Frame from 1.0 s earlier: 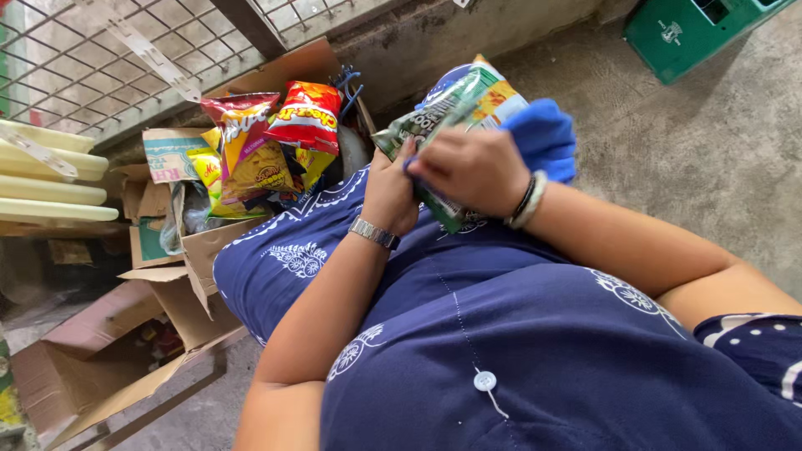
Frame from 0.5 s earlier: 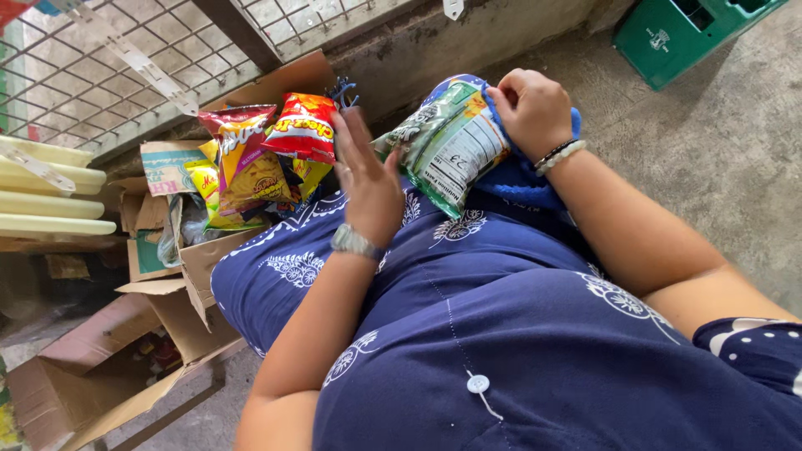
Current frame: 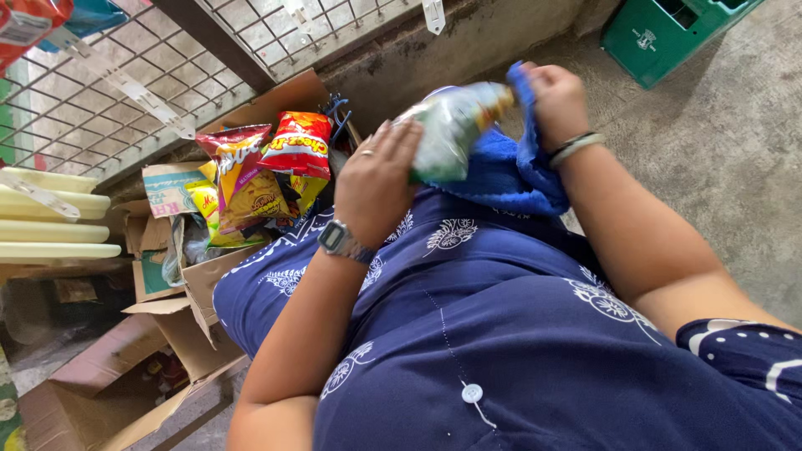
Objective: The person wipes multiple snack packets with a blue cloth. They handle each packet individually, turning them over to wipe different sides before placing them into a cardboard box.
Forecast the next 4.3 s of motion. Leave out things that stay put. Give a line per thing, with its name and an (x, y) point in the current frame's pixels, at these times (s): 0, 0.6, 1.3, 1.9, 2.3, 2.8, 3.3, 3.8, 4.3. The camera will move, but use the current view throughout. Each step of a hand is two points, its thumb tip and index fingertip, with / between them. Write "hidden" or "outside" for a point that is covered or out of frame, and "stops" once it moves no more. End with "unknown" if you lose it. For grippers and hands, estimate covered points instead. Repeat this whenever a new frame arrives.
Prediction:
green snack packet: (451, 125) (443, 172) (445, 166) (444, 161) (421, 146) (431, 133) (453, 144) (440, 121) (435, 150)
blue cloth: (514, 169) (523, 122) (525, 110) (524, 106) (522, 155) (507, 165) (524, 171) (534, 137) (529, 165)
left hand: (418, 164)/(422, 117) (417, 149)/(424, 144) (428, 167)/(437, 158) (420, 167)/(430, 151) (380, 150)/(397, 140) (406, 159)/(411, 172) (422, 170)/(428, 184) (417, 166)/(420, 155) (407, 185)/(381, 144)
right hand: (524, 64)/(524, 79) (396, 105)/(415, 102) (400, 87)/(420, 84) (397, 85)/(417, 81) (423, 78)/(440, 84) (438, 57)/(453, 62) (450, 74)/(469, 78) (414, 152)/(432, 146) (490, 53)/(498, 57)

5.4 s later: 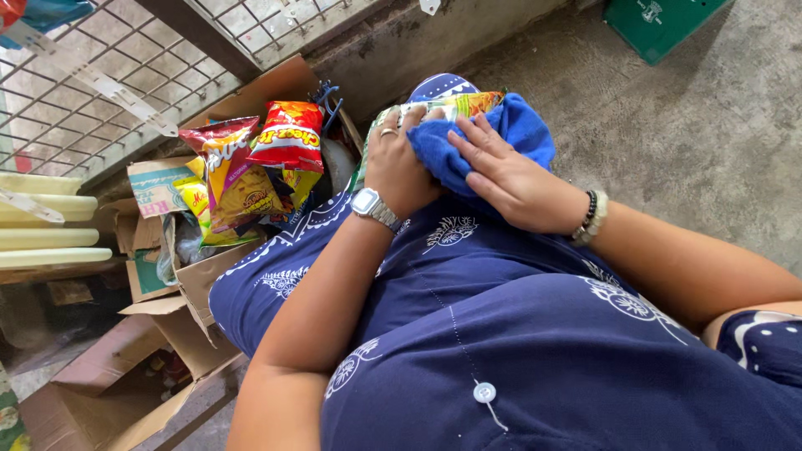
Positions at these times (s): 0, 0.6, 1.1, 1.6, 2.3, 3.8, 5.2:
green snack packet: (432, 115) (444, 129) (443, 143) (444, 142) (441, 124) (395, 50) (412, 137)
blue cloth: (495, 140) (504, 120) (492, 138) (499, 163) (506, 147) (455, 126) (489, 153)
left hand: (453, 175)/(439, 112) (456, 178)/(428, 107) (447, 179)/(425, 108) (447, 178)/(426, 110) (433, 160)/(413, 100) (390, 147)/(380, 103) (352, 147)/(385, 122)
right hand: (473, 178)/(454, 134) (473, 147)/(449, 124) (474, 115)/(455, 89) (487, 110)/(464, 95) (528, 88)/(508, 88) (411, 140)/(374, 83) (451, 137)/(442, 117)

